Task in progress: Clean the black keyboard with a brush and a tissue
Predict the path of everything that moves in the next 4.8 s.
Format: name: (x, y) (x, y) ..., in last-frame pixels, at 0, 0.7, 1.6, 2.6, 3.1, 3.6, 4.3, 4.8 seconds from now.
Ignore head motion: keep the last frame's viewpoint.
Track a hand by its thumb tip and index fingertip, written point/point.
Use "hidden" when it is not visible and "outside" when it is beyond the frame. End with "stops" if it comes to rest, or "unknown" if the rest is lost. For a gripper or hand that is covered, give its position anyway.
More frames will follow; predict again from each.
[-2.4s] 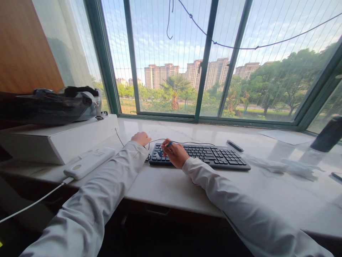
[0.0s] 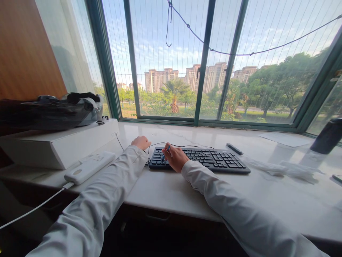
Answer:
small blue cleaning brush with white bristles: (167, 151) (168, 150) (168, 150) (171, 147) (171, 148) (172, 147) (173, 146) (175, 144)

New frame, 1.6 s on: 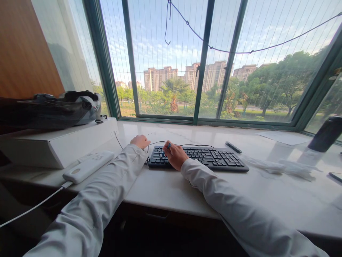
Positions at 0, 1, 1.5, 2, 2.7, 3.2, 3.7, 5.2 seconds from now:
small blue cleaning brush with white bristles: (167, 148) (170, 146) (170, 147) (171, 146) (173, 144) stops

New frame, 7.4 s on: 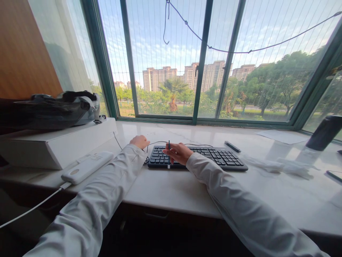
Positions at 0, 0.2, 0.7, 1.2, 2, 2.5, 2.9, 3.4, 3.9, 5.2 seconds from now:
small blue cleaning brush with white bristles: (169, 153) (176, 143) (177, 144) (180, 146) (184, 148) (183, 152) (184, 143) (186, 145) (185, 153) (190, 145)
right hand: (164, 150)/(166, 155) (171, 141)/(171, 145) (174, 142)/(175, 145) (175, 144)/(177, 147) (178, 146)/(179, 150) (175, 149)/(179, 155) (179, 140)/(180, 144) (180, 142)/(180, 147) (178, 149)/(182, 155) (185, 140)/(187, 148)

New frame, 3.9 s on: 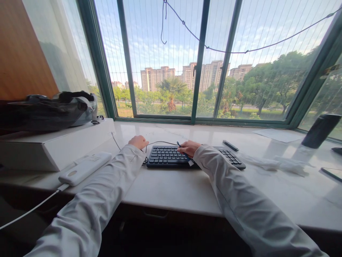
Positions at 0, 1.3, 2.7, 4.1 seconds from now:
small blue cleaning brush with white bristles: (184, 152) (189, 145) (185, 153) (199, 143)
left hand: (149, 143)/(144, 147) (149, 143)/(144, 146) (148, 143)/(143, 148) (159, 138)/(155, 143)
right hand: (177, 149)/(181, 155) (183, 140)/(186, 148) (180, 149)/(183, 153) (194, 141)/(196, 144)

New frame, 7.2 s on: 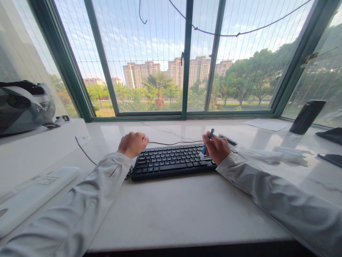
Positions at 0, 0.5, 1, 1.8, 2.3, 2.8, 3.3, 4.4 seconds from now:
small blue cleaning brush with white bristles: (207, 143) (203, 145) (204, 148) (204, 143) (199, 146) (199, 148) (204, 142) (203, 143)
right hand: (203, 136)/(203, 143) (199, 141)/(199, 147) (199, 142)/(201, 149) (199, 137)/(201, 145) (195, 142)/(196, 147) (193, 146)/(194, 153) (199, 140)/(200, 145) (199, 138)/(198, 147)

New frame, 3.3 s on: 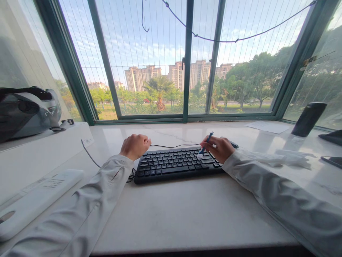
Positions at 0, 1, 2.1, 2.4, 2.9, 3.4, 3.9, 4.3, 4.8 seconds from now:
small blue cleaning brush with white bristles: (206, 145) (204, 145) (196, 151) (195, 154) (195, 150) (195, 152) (192, 153) stops
right hand: (200, 143)/(201, 148) (200, 141)/(200, 150) (195, 152)/(190, 155) (194, 152)/(190, 158) (194, 149)/(192, 156) (192, 151)/(190, 159) (192, 153)/(186, 158) (192, 152)/(187, 159) (191, 154)/(183, 157)

